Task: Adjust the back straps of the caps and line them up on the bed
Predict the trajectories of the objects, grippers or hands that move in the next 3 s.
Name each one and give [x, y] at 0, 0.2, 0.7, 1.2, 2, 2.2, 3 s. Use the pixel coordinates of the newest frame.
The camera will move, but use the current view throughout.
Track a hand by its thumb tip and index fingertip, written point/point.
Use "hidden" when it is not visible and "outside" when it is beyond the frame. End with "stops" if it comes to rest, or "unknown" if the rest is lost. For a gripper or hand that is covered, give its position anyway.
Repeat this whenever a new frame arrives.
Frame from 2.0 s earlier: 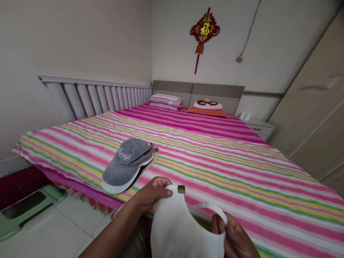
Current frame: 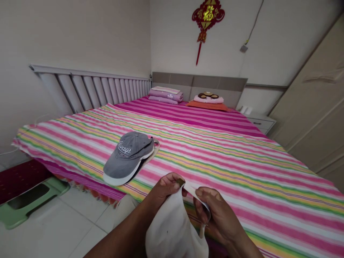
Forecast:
white CK cap: [175, 229] [175, 229] [174, 229] [175, 228] [176, 237] [175, 238] [175, 227]
left hand: [179, 186]/[181, 182] [180, 187]/[182, 182] [182, 193]/[183, 184] [185, 197]/[186, 188] [183, 194]/[185, 193] [181, 195]/[183, 192] [174, 180]/[168, 185]
right hand: [195, 189]/[197, 206] [193, 189]/[195, 206] [191, 188]/[192, 203] [190, 192]/[194, 202] [189, 197]/[193, 207] [193, 190]/[193, 209] [198, 208]/[190, 210]

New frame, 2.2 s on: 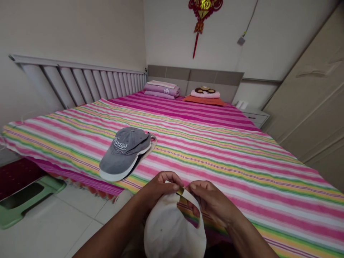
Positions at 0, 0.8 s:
white CK cap: [173, 228] [173, 218]
left hand: [179, 188]/[180, 185] [171, 173]/[165, 179]
right hand: [190, 182]/[190, 200] [195, 199]/[187, 202]

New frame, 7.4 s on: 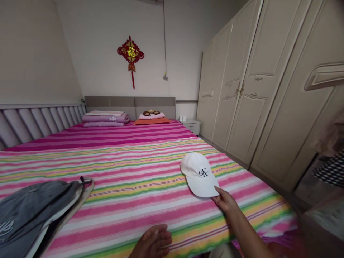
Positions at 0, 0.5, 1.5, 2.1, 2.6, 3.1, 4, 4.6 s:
white CK cap: [199, 174] [197, 176] [178, 187] stops
gray Always cap: [30, 214] [30, 214] [30, 214] [10, 209] [115, 199] [136, 236] [139, 252] outside
left hand: [156, 228]/[164, 227] [156, 233]/[163, 231] outside outside [89, 237]/[95, 214] [93, 252]/[111, 242] [97, 235]/[102, 226] [100, 238]/[112, 230]
right hand: [212, 186]/[212, 183] [215, 187]/[220, 188] unknown

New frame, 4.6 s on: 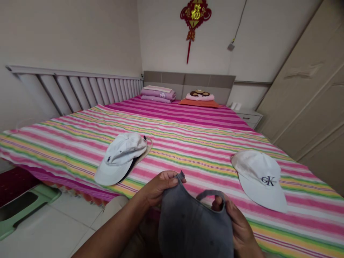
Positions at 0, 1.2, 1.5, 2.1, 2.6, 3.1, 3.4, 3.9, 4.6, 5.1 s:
gray Always cap: [195, 224] [186, 230] [185, 227] [185, 227] [184, 226] [182, 228] stops
left hand: [177, 181]/[182, 180] [188, 190]/[189, 189] [189, 190]/[189, 186] [188, 187]/[188, 185] [185, 188]/[185, 185] [184, 194]/[186, 193] [185, 196]/[187, 196] stops
right hand: [225, 204]/[220, 198] [206, 186]/[204, 191] [198, 184]/[198, 194] [196, 186]/[196, 193] [193, 189]/[191, 189] [191, 192]/[194, 190] [189, 194]/[197, 193] [188, 193]/[189, 201] [187, 192]/[189, 198] [188, 190]/[189, 196]

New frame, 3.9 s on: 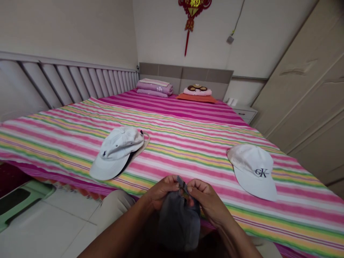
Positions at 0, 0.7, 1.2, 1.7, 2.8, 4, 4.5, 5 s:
left hand: [181, 188]/[182, 188] [182, 188]/[183, 186] [182, 187]/[184, 188] [183, 190]/[185, 188] [186, 193]/[190, 189] [185, 196]/[188, 196] [183, 193]/[185, 194] [184, 191]/[185, 191]
right hand: [186, 186]/[187, 193] [185, 184]/[187, 190] [186, 182]/[187, 188] [186, 181]/[184, 183] [193, 177]/[191, 182] [188, 196]/[187, 187] [191, 187]/[193, 189] [187, 191]/[187, 187]

